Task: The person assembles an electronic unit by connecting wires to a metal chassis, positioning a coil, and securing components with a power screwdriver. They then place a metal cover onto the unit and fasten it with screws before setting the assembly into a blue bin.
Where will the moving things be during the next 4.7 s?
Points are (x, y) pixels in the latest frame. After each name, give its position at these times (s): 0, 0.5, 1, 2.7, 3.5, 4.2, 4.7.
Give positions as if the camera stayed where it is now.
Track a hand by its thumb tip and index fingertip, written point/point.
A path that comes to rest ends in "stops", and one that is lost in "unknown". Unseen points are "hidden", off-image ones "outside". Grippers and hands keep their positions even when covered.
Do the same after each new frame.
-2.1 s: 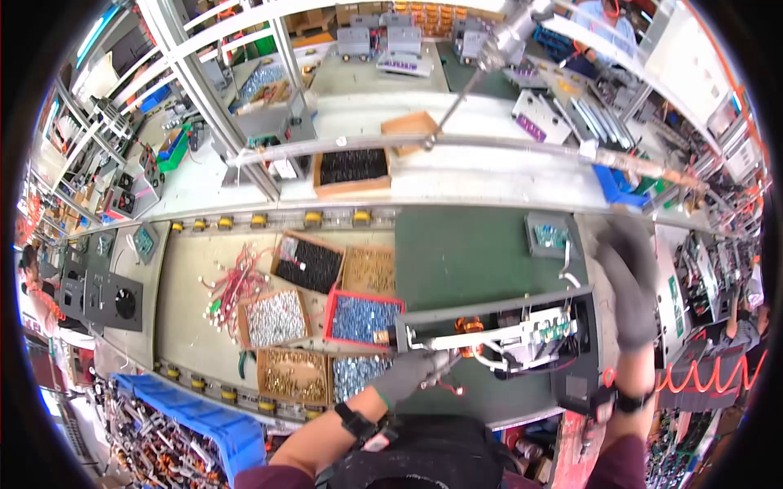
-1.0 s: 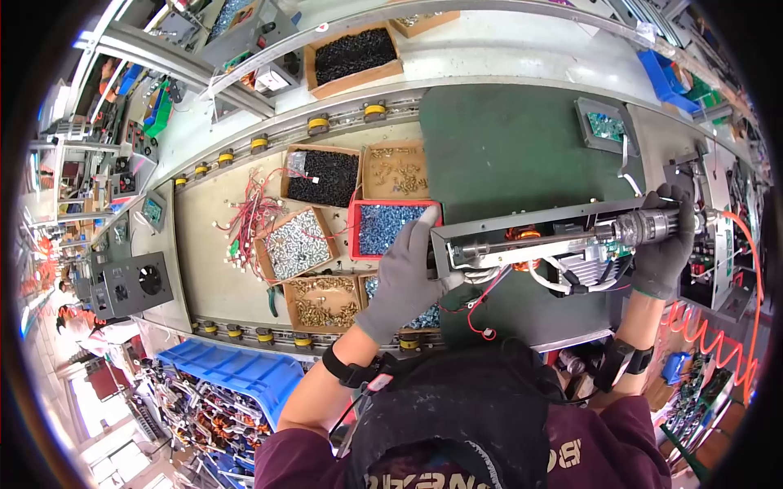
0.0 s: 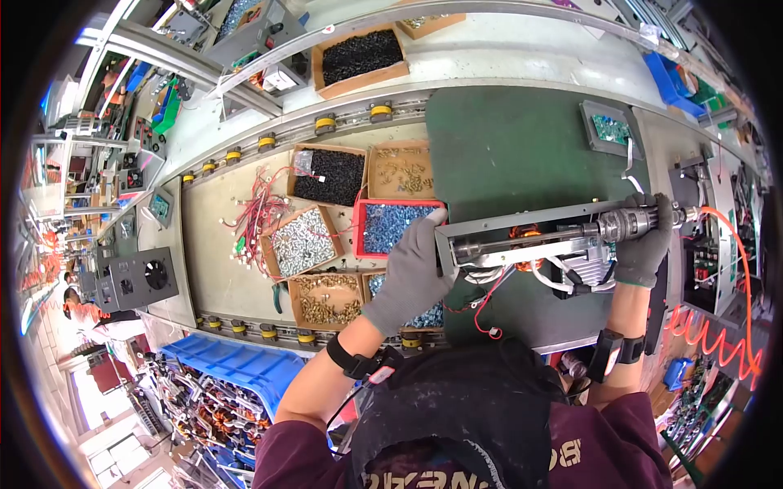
dark gray metal chassis: (538, 248) (573, 259) (568, 262) hidden (481, 454) (579, 400) (579, 400)
metal cover plate with green circuit board: hidden hidden hidden outside outside (303, 440) (634, 355)
left hand: (452, 266)/(441, 216) (452, 270)/(440, 223) (449, 252)/(437, 208) outside outside outside/(215, 484) (505, 451)/(532, 343)

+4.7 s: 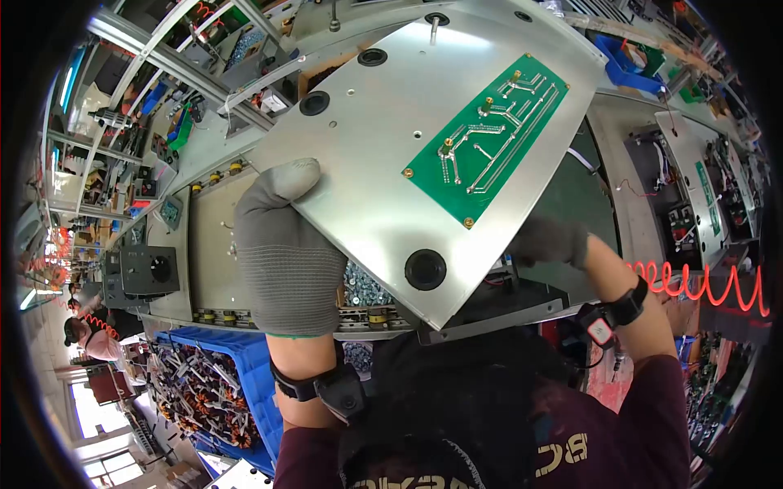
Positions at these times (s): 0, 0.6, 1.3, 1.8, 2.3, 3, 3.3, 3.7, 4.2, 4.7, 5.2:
metal cover plate with green circuit board: (440, 153) (340, 49) (511, 66) (368, 156) (315, 175) (410, 164) (406, 165) (414, 188) (436, 195) (437, 194) (417, 204)
black cable with white connector: hidden hidden hidden hidden (468, 231) (488, 210) (498, 200) (535, 230) (535, 249) stops
left hand: (303, 172)/(326, 127) (237, 122)/(243, 92) (226, 225)/(317, 133) (286, 200)/(302, 170) (255, 233)/(263, 203) (354, 214)/(356, 184) (365, 213)/(365, 184) (387, 231)/(383, 203) (418, 234)/(412, 204) (423, 255)/(396, 233) (422, 258)/(408, 240)
right hand: (497, 250)/(492, 251) (497, 270)/(473, 273) (538, 111)/(498, 82) (480, 206)/(462, 203) (485, 240)/(479, 241) (518, 201)/(498, 173) (527, 198)/(519, 180) (572, 190)/(568, 180) (506, 169)/(502, 175) (491, 135)/(487, 142) (479, 153)/(480, 144)

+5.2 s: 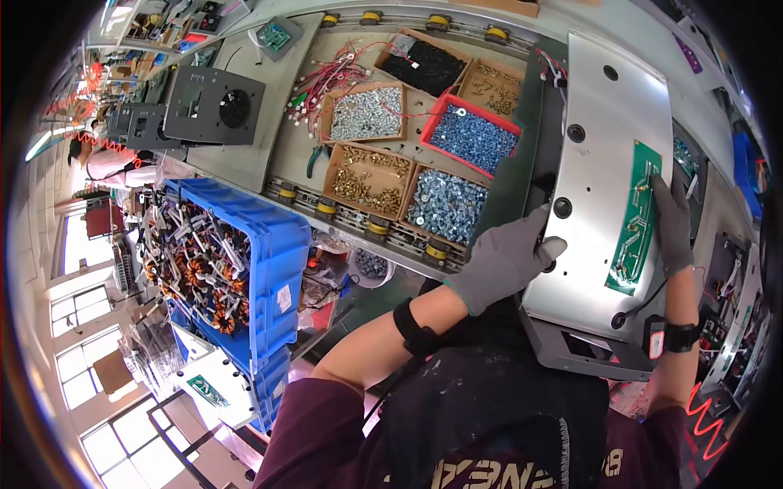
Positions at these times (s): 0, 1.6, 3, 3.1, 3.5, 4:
dark gray metal chassis: (581, 346) (581, 346) (581, 346) (581, 346) (581, 346) (577, 314)
metal cover plate with green circuit board: (606, 196) (602, 259) stops
red and silver pneumatic screwdriver: hidden hidden (488, 393) (489, 395) (494, 391) (501, 364)
left hand: (561, 245)/(545, 209) (384, 221)/(392, 222) (493, 325)/(495, 330) (496, 328)/(498, 331) (497, 322)/(505, 322) (530, 271)/(518, 280)
right hand: (658, 176)/(654, 163) (615, 374)/(622, 364) (467, 410)/(483, 389) (470, 411)/(486, 388) (477, 405)/(488, 383) (472, 379)/(495, 358)

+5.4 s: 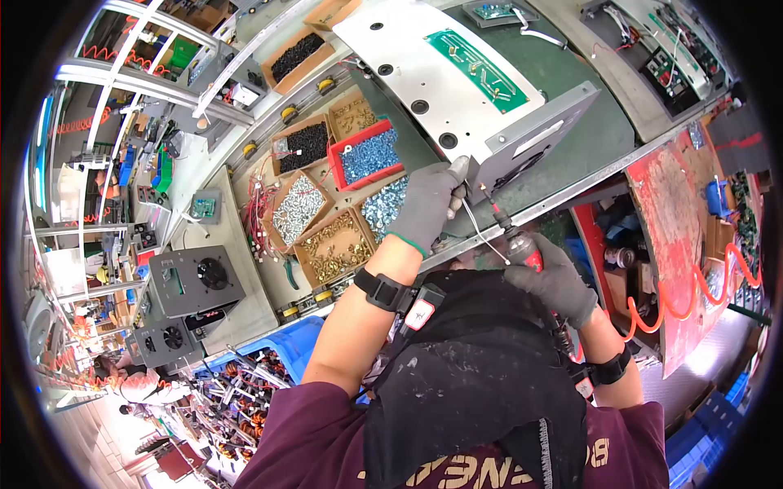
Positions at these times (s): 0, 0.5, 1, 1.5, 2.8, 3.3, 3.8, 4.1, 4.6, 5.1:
dark gray metal chassis: (520, 147) (529, 149) (530, 145) (535, 147) (539, 157) (563, 151) (579, 142) (572, 143) stops
metal cover plate with green circuit board: (447, 79) (446, 71) (430, 57) (431, 63) (471, 84) (489, 91) (489, 71) stops
red and silver pneumatic screwdriver: (522, 248) (602, 251) (531, 65) (538, 71) (640, 242) (543, 288) (562, 286) (558, 291) (549, 312) (560, 323)
handful of brass screws: hidden hidden hidden hidden (472, 210) (489, 223) (491, 223) (491, 231) (490, 246) hidden
left hand: (463, 162)/(461, 190) (464, 159)/(462, 187) (457, 159)/(461, 183) (465, 162)/(465, 186) (478, 164)/(495, 213) (493, 164)/(511, 217) (495, 170)/(505, 205) (498, 215)/(508, 228) (482, 229)/(496, 233) (499, 240)/(513, 238)
right hand: (506, 278)/(515, 249) (600, 268)/(592, 252) (525, 56)/(522, 70) (537, 59)/(523, 68) (631, 225)/(621, 219) (537, 316)/(545, 293) (548, 307)/(561, 287) (546, 316)/(563, 292) (534, 339)/(553, 309) (553, 345)/(552, 319)

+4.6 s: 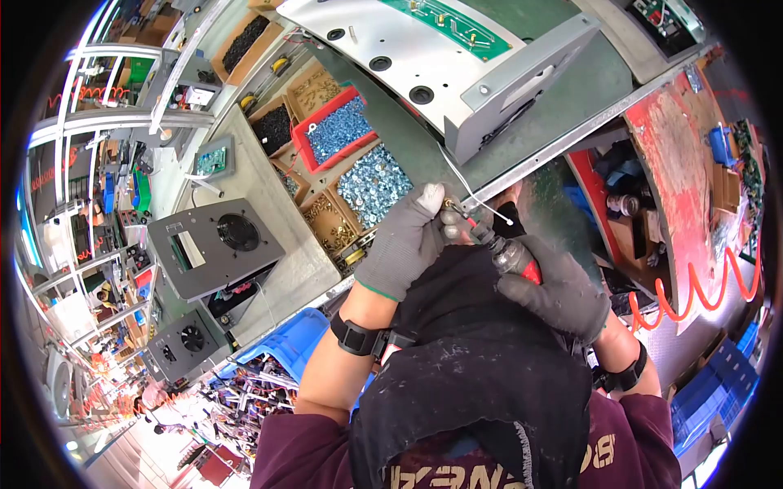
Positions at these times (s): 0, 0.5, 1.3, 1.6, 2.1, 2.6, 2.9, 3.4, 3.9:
dark gray metal chassis: (508, 98) (508, 98) (510, 112) (491, 128) (481, 109) (506, 96) (498, 96) (508, 94) (512, 86)
metal cover plate with green circuit board: (410, 46) (410, 46) (431, 16) (425, 26) (413, 11) (439, 23) outside outside outside
red and silver pneumatic screwdriver: (515, 260) (528, 270) (544, 20) (539, 19) (546, 23) (532, 24) (568, 35) (614, 164) (605, 158)
brass screw: hidden hidden outside outside outside outside outside (577, 87) (570, 78)
left hand: (436, 189)/(452, 191) (453, 197)/(469, 194) (434, 125)/(421, 156) (430, 137)/(415, 167) (406, 140)/(395, 137) (507, 12)/(498, 9) (518, 32)/(493, 30) (514, 9)/(481, 6) outside/(482, 2)
right hand: (501, 287)/(521, 258) (520, 292)/(523, 268) outside/(532, 28) outside/(530, 29) (535, 17)/(533, 36) (538, 47)/(525, 35) (566, 59)/(557, 52) (612, 189)/(599, 163) (602, 187)/(597, 157)

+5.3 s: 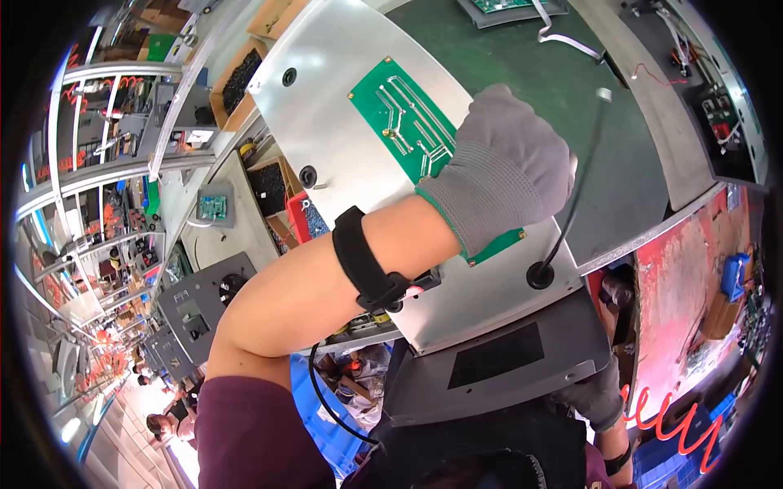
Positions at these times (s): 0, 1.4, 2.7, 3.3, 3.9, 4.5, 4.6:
dark gray metal chassis: (495, 361) (451, 375) (451, 375) (455, 366) (455, 354) (501, 335) (510, 323)
metal cover plate with green circuit board: (391, 165) (379, 272) (379, 272) (381, 269) (373, 266) (383, 216) (397, 193)
red and silver pneumatic screwdriver: hidden (559, 398) (435, 430) (451, 404) (448, 406) (620, 327) (642, 304)
brass screw: hidden hidden (398, 395) (414, 349) (413, 348) hidden hidden
left hand: (553, 168)/(511, 175) (379, 126)/(388, 98) (387, 388)/(408, 381) (389, 335)/(393, 337) (395, 330)/(394, 338) (421, 321)/(425, 323) (409, 304)/(418, 301)
right hand: (547, 387)/(579, 337) (530, 431)/(567, 372) (419, 450)/(437, 412) (428, 428)/(460, 386) (426, 427)/(452, 391) (618, 327)/(630, 317) (642, 302)/(649, 296)

